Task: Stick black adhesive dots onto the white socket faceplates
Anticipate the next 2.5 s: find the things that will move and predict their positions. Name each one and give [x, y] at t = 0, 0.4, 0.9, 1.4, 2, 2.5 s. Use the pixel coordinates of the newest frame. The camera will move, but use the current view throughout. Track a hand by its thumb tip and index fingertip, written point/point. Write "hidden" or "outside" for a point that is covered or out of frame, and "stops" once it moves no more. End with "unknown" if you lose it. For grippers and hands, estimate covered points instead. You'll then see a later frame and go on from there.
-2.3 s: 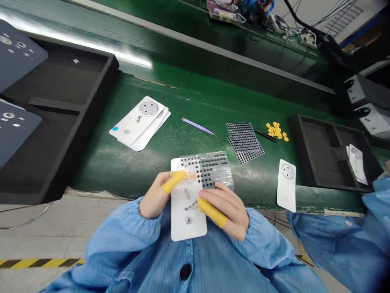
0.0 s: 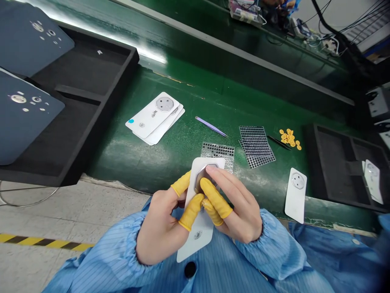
white faceplate with round silver module: [199, 212] [199, 208] [201, 212] [202, 214] [204, 213] [200, 204]
left hand: [201, 206]/[205, 200] [195, 207]/[198, 208] [207, 201]/[207, 181] [208, 199]/[208, 179] [209, 202]/[208, 182] [203, 188]/[204, 169]
right hand: [209, 206]/[203, 192] [210, 205]/[204, 188] [213, 205]/[203, 181] [215, 209]/[204, 184] [217, 205]/[204, 181] [234, 196]/[221, 169]

